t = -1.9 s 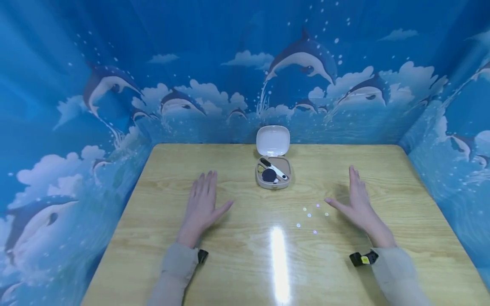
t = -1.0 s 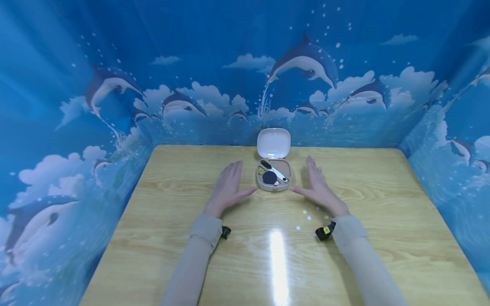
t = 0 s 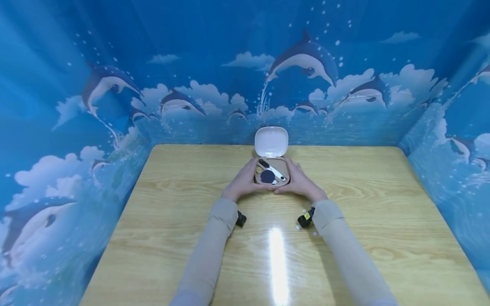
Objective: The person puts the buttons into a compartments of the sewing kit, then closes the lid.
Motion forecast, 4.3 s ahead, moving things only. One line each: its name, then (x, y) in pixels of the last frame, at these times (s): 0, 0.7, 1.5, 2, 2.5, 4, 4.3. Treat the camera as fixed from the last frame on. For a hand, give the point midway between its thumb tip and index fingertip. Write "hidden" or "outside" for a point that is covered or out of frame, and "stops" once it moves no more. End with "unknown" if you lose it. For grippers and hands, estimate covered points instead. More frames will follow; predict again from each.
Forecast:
sewing kit case with white lid: (272, 165) (271, 168) (268, 174) (267, 181) (264, 191) (262, 207) (263, 205)
left hand: (268, 170) (267, 175) (263, 180) (260, 189) (257, 199) (256, 217) (257, 215)
right hand: (276, 174) (274, 177) (273, 184) (272, 193) (270, 203) (299, 201) (326, 192)

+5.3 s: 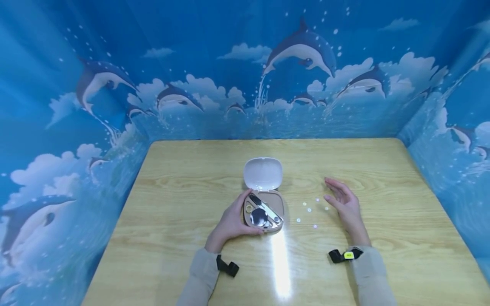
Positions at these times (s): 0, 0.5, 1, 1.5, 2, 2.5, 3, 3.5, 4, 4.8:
right hand: (327, 189) (327, 188) (324, 190) (312, 196) (309, 199) (306, 203) stops

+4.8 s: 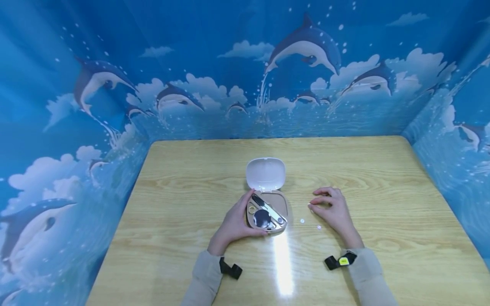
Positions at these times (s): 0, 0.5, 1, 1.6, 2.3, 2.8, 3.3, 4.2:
small pale yellow button: (309, 204) (309, 204) (308, 202) (308, 195) (292, 190) (282, 192) (279, 192) (268, 196)
right hand: (311, 206) (310, 206) (310, 205) (309, 196) (293, 191) (283, 193) (281, 194) (269, 197)

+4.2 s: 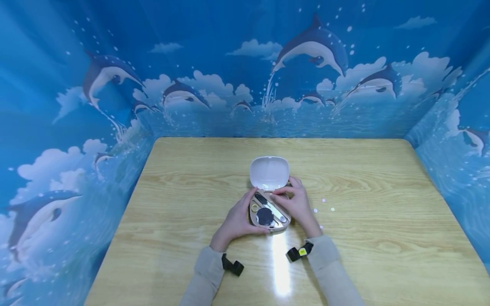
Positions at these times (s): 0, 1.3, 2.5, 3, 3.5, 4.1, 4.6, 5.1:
right hand: (272, 195) (293, 190) (332, 200) (328, 205) (329, 205) (332, 209) stops

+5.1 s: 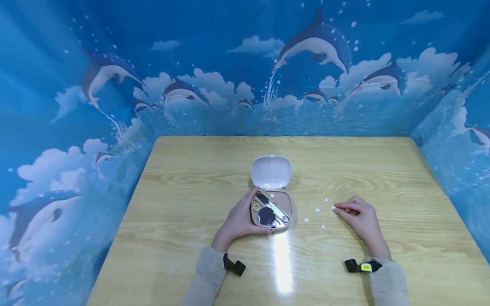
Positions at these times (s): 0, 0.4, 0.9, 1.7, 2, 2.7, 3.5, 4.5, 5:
small pale yellow button: (334, 208) (333, 209) (333, 209) (334, 206) (332, 202) (323, 194) (310, 189) (283, 189) (277, 197)
right hand: (336, 209) (334, 209) (336, 209) (336, 208) (334, 204) (326, 196) (313, 191) (285, 192) (277, 199)

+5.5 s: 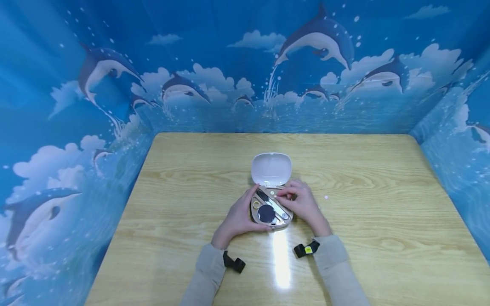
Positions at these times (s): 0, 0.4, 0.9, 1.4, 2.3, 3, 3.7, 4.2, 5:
right hand: (276, 198) (276, 198) (283, 194) (294, 192) (319, 196) (325, 199) (320, 204) stops

